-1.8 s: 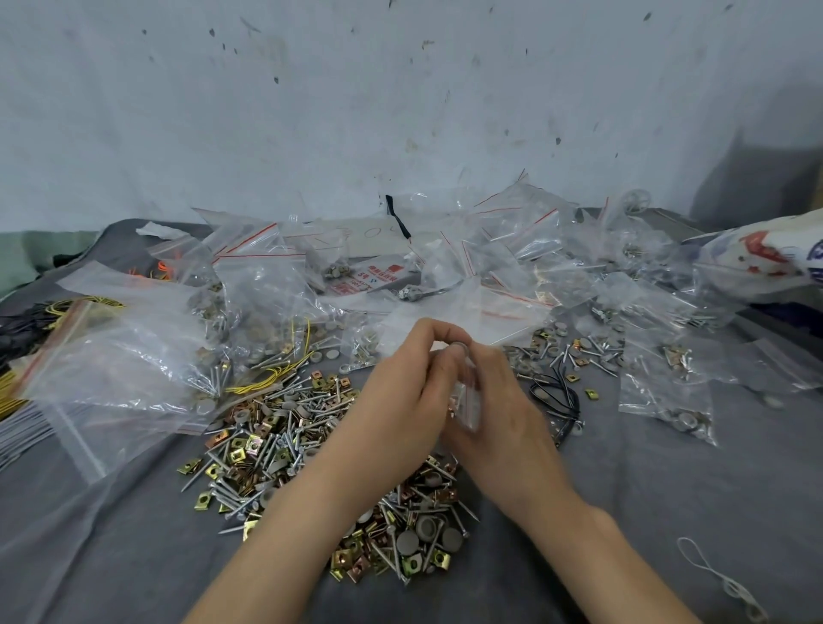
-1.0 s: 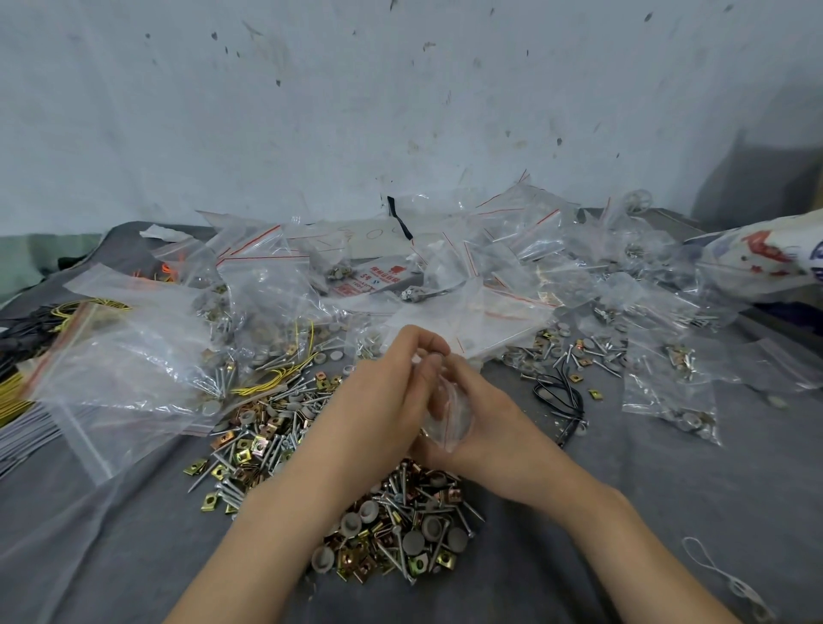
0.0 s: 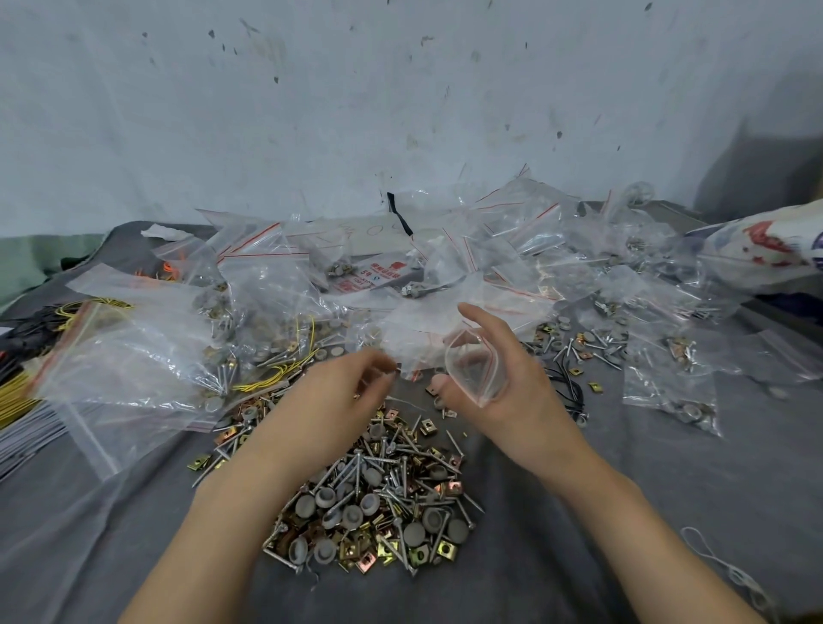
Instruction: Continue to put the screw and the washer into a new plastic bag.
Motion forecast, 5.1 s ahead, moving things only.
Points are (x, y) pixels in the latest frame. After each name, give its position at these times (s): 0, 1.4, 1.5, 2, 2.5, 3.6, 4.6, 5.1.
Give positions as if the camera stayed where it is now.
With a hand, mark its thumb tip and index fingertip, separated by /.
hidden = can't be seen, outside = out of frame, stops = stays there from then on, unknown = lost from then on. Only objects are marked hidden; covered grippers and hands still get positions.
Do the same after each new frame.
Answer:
clear zip bag with red seal: (473, 376) (475, 379) (476, 380) (478, 377) (485, 372) (513, 386) (499, 380) (499, 384)
left hand: (394, 375)/(401, 360) (448, 340)/(452, 334) (452, 343)/(458, 334) (434, 326)/(443, 306) (389, 385)/(394, 378) (422, 356)/(418, 350) (426, 322)/(440, 299) (484, 332)/(509, 305)
right hand: (429, 385)/(451, 309) (434, 381)/(460, 300) (433, 384)/(459, 302) (437, 378)/(461, 302) (445, 373)/(467, 299) (476, 358)/(498, 288) (452, 366)/(481, 294) (452, 371)/(474, 293)

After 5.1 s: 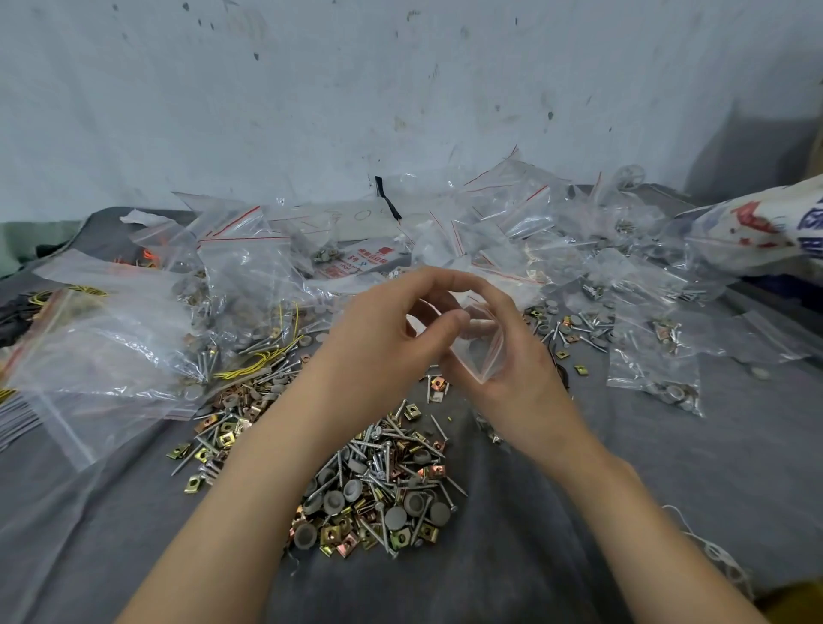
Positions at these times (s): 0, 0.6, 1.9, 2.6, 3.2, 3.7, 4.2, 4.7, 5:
clear zip bag with red seal: (481, 367) (480, 366) (464, 365) (463, 363) (473, 366) (482, 362) (487, 363) (479, 366) (474, 367)
round grey washer: hidden hidden hidden hidden hidden hidden hidden (307, 451) (334, 404)
left hand: (464, 314)/(488, 285) (392, 358)/(401, 347) (359, 368)/(364, 366) (375, 337)/(383, 317) (451, 310)/(463, 276) (376, 378)/(378, 370) (343, 447)/(342, 426) (327, 470)/(333, 451) (344, 442)/(339, 442)
right hand: (432, 354)/(456, 274) (436, 351)/(463, 278) (421, 355)/(444, 283) (420, 358)/(442, 286) (429, 354)/(451, 279) (443, 338)/(469, 274) (452, 329)/(479, 266) (441, 335)/(465, 271) (439, 337)/(463, 272)

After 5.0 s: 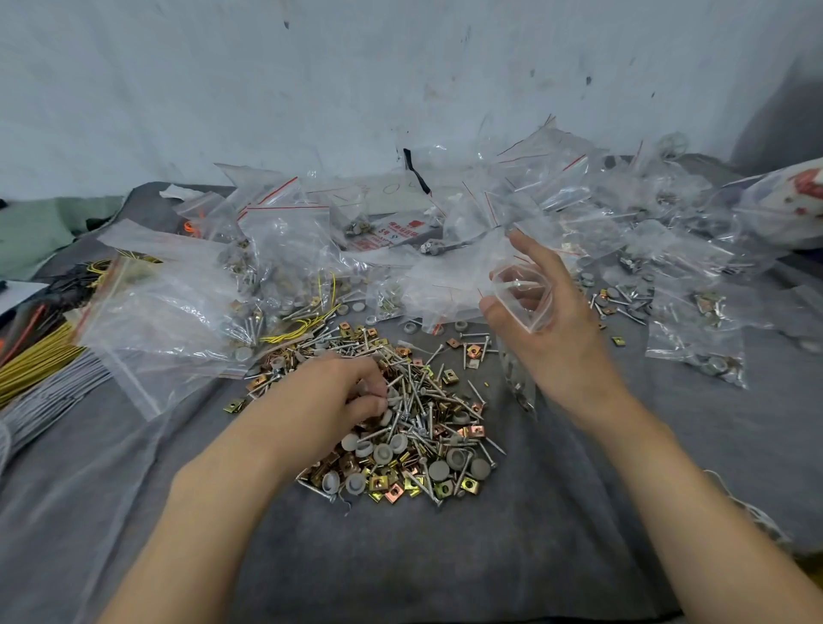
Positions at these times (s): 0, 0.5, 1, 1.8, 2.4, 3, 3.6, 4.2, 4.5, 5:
round grey washer: (380, 363) (434, 273) (482, 266) hidden hidden hidden hidden hidden hidden hidden
left hand: (387, 401)/(384, 400) (432, 274)/(436, 272) (479, 268)/(495, 251) (446, 280)/(461, 264) (373, 444)/(383, 424) (395, 416)/(376, 416) (447, 264)/(460, 245) (470, 239)/(482, 221) (432, 322)/(438, 320) (382, 379)/(388, 362)
right hand: (483, 301)/(508, 237) (468, 313)/(490, 243) (470, 313)/(491, 243) (478, 310)/(498, 240) (490, 293)/(515, 233) (483, 297)/(508, 233) (480, 305)/(504, 238) (477, 305)/(496, 240) (491, 296)/(513, 234) (486, 296)/(512, 233)

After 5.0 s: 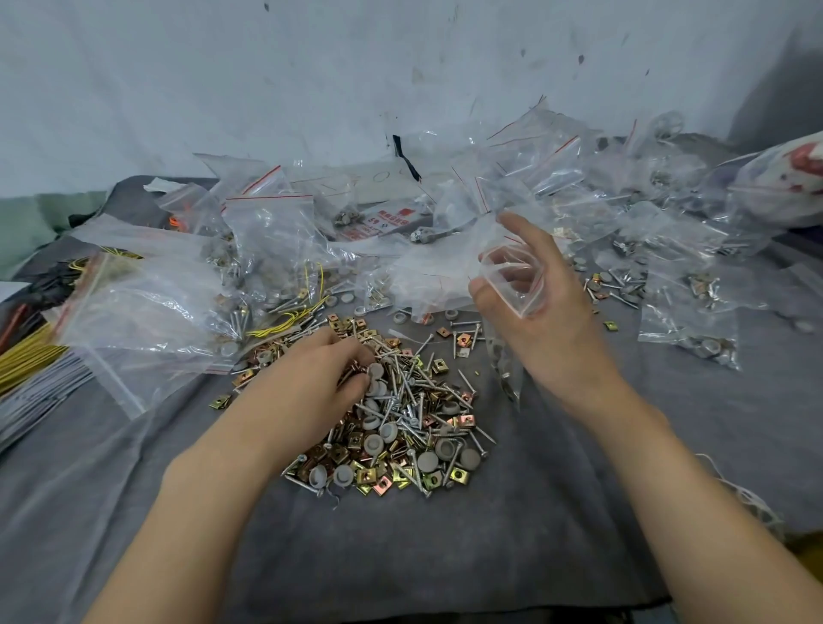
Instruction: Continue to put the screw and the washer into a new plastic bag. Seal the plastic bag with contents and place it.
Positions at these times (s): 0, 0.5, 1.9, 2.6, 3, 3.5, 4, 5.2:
round grey washer: (375, 371) (381, 374) (487, 249) hidden hidden hidden hidden hidden
left hand: (369, 371)/(375, 353) (389, 368)/(376, 363) (488, 246)/(493, 245) (433, 264)/(445, 260) (461, 278)/(468, 275) (470, 287)/(472, 297) (455, 267)/(452, 268) (448, 265)/(452, 270)
right hand: (471, 283)/(497, 217) (464, 286)/(491, 219) (456, 297)/(481, 226) (475, 255)/(494, 195) (482, 257)/(481, 210) (491, 253)/(482, 233) (511, 242)/(490, 254) (513, 254)/(496, 262)

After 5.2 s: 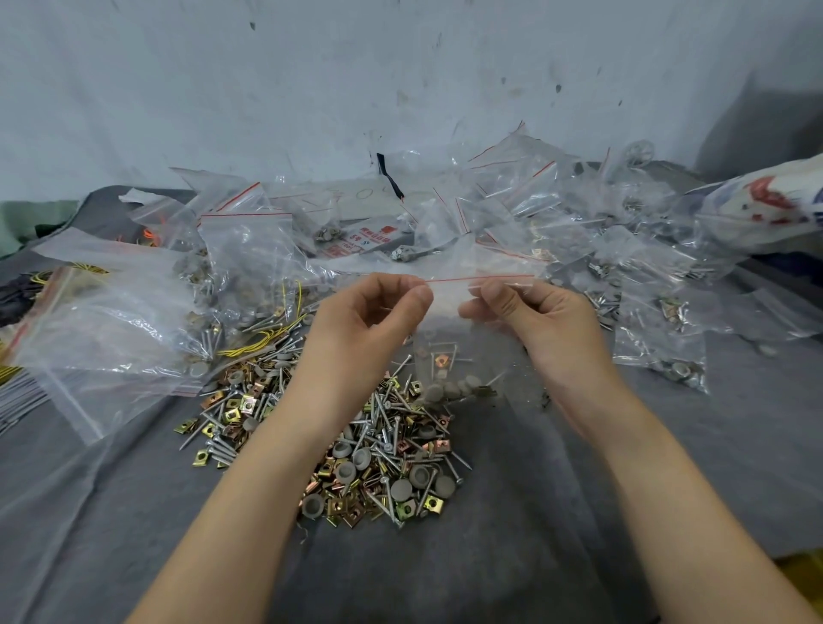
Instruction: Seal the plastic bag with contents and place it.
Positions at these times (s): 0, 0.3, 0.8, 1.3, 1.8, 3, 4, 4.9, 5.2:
clear zip bag with red seal: (476, 337) (474, 339) (467, 335) (469, 334) (467, 335) (467, 340) (465, 345) stops
left hand: (424, 290)/(427, 294) (424, 293)/(427, 304) (405, 285)/(415, 291) (407, 285)/(417, 289) (405, 285)/(414, 292) (410, 287)/(418, 294) (419, 292)/(428, 297) (434, 298)/(443, 304) (441, 302)/(451, 308)
right hand: (488, 281)/(472, 287) (486, 284)/(470, 290) (502, 275)/(490, 286) (510, 272)/(491, 284) (495, 280)/(483, 288) (473, 292)/(466, 295) (463, 308)/(465, 303) (456, 309)/(460, 311) (449, 307)/(451, 310)

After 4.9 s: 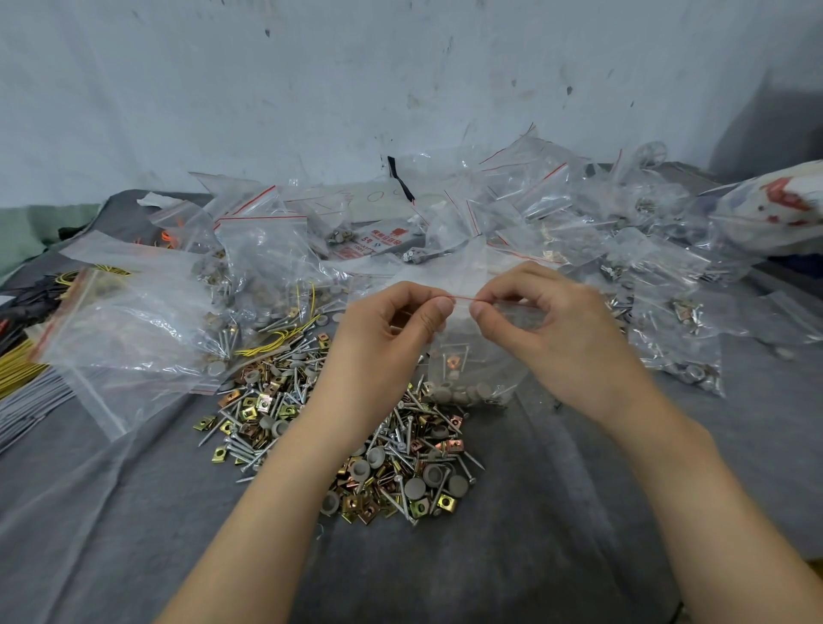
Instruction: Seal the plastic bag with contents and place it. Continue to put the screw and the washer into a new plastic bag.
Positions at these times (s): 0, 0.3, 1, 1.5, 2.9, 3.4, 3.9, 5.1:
clear zip bag with red seal: (476, 347) (475, 351) (475, 352) (473, 352) (503, 341) (484, 355) (518, 345) (211, 272)
left hand: (448, 299)/(457, 305) (455, 304)/(465, 309) (453, 309)/(463, 308) (451, 305)/(455, 312) (466, 292)/(472, 284) (482, 287)/(481, 295) (520, 313)/(512, 325) (145, 213)/(132, 201)
right hand: (469, 310)/(474, 312) (463, 308)/(465, 311) (459, 310)/(459, 310) (459, 313)/(463, 315) (506, 260)/(509, 270) (481, 266)/(478, 285) (545, 254)/(539, 266) (509, 309)/(508, 288)

